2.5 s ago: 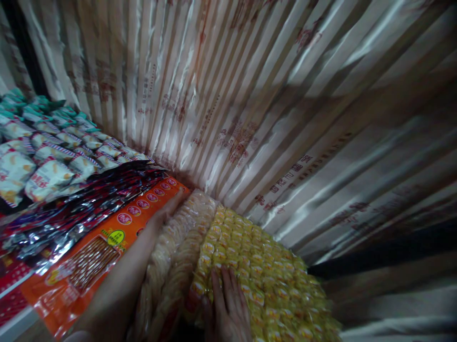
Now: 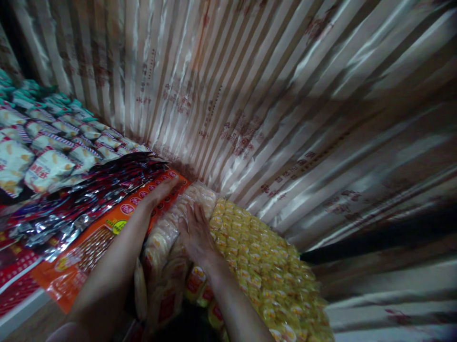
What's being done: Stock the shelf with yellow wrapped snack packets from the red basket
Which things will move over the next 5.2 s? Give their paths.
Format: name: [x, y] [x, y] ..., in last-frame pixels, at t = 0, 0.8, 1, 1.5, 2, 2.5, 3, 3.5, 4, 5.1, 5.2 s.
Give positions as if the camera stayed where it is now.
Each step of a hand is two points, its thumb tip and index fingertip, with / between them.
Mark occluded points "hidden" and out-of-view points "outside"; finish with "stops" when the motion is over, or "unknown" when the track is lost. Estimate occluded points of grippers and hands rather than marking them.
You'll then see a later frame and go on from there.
row of white rice cracker packets: [164, 234] [165, 224] [164, 223] [157, 231] [155, 230] [153, 234] [156, 241] [161, 239] [161, 236] [161, 228] [160, 226]
row of white rice cracker packets: [177, 256] [189, 223] [189, 227] [186, 228] [192, 224] [192, 225] [182, 247] [184, 241] [185, 237] [187, 231] [186, 230]
right hand: [180, 219]/[187, 206] [156, 246]/[165, 238] [137, 279]/[144, 270] [147, 259]/[145, 260] [153, 246]/[156, 229] [159, 237]/[165, 218] [167, 338]/[160, 314] [168, 328]/[167, 303] [166, 328]/[166, 298] [159, 245]/[176, 226] [158, 236]/[176, 222]

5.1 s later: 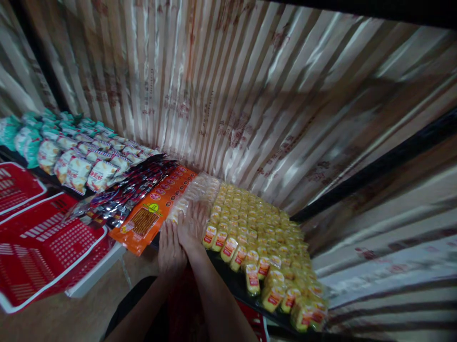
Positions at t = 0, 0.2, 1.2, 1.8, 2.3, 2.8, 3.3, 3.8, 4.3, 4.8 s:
yellow wrapped snack packet: [252, 279] [252, 279] [252, 279] [252, 279] [252, 279] [252, 279] [252, 279] [252, 279] [261, 287] [272, 291]
yellow wrapped snack packet: [273, 297] [273, 297] [273, 297] [273, 297] [273, 297] [273, 297] [273, 297] [273, 297] [279, 306] [280, 307]
row of white rice cracker packets: [183, 203] [181, 203] [181, 210] [182, 209] [182, 214] [183, 207] [184, 204] [186, 209] stops
row of white rice cracker packets: [201, 208] [200, 208] [197, 225] [199, 223] [198, 225] [199, 220] [199, 214] stops
right hand: [183, 213]/[192, 202] [181, 209]/[192, 201] [189, 190]/[199, 185] [192, 184]/[200, 179] [192, 184]/[200, 179] unknown

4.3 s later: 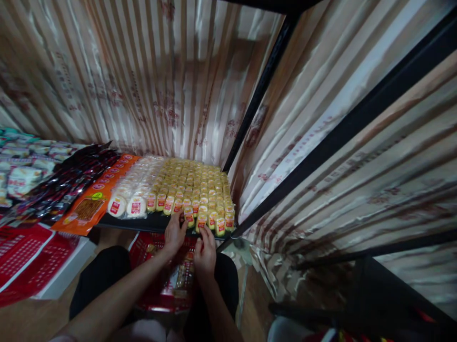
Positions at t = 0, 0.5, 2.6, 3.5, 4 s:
left hand: [186, 220]/[185, 212] [190, 215]/[190, 211] [214, 240]/[217, 229] [215, 233]/[213, 221] [215, 227]/[212, 217]
right hand: [201, 240]/[200, 227] [200, 240]/[198, 227] [211, 239]/[218, 225] stops

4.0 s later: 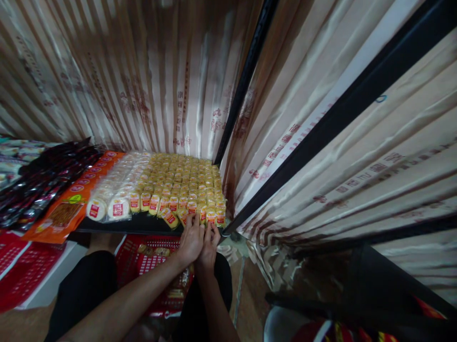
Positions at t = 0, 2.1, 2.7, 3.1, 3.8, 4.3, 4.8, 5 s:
left hand: [203, 226]/[201, 215] [204, 222]/[204, 215] [202, 222]/[206, 213] [189, 207]/[194, 196] [189, 205]/[195, 197] [188, 211]/[193, 204] [176, 236]/[175, 227] [181, 228]/[179, 214]
right hand: [201, 235]/[209, 223] [203, 227]/[209, 217] [198, 223]/[201, 211] [200, 224]/[200, 209] [201, 224]/[200, 208] [205, 225]/[201, 214] stops

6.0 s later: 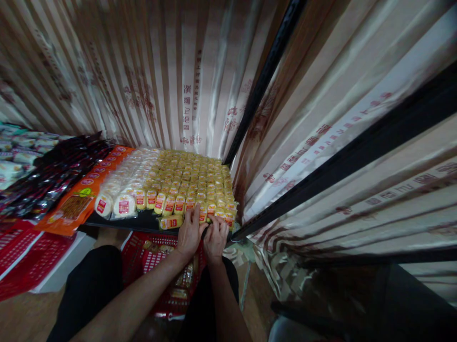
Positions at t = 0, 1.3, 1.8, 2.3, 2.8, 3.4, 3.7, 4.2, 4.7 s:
left hand: [204, 222]/[199, 205] [202, 220]/[196, 207] [198, 217]/[195, 206] [198, 215]/[196, 205] [199, 214]/[197, 203] [199, 216]/[196, 203] [194, 222]/[194, 210] [178, 258]/[187, 249] [165, 252]/[174, 245]

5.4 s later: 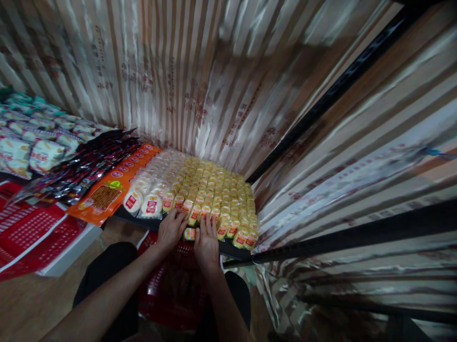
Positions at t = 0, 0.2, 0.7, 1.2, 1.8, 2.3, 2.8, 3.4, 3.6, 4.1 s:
left hand: [187, 220]/[189, 215] [189, 220]/[187, 211] [183, 214]/[186, 205] [188, 209]/[190, 201] [181, 213]/[187, 203] [181, 214]/[185, 203] [182, 210]/[186, 198] [184, 220]/[191, 213] [184, 221]/[191, 214] [189, 222]/[197, 212]
right hand: [199, 230]/[202, 216] [197, 229]/[201, 217] [198, 230]/[202, 217] [199, 229]/[204, 217] [198, 229]/[201, 215] [190, 227]/[191, 215] [191, 227]/[192, 215] [188, 224]/[190, 212] [188, 224]/[191, 212] [193, 226]/[192, 210]

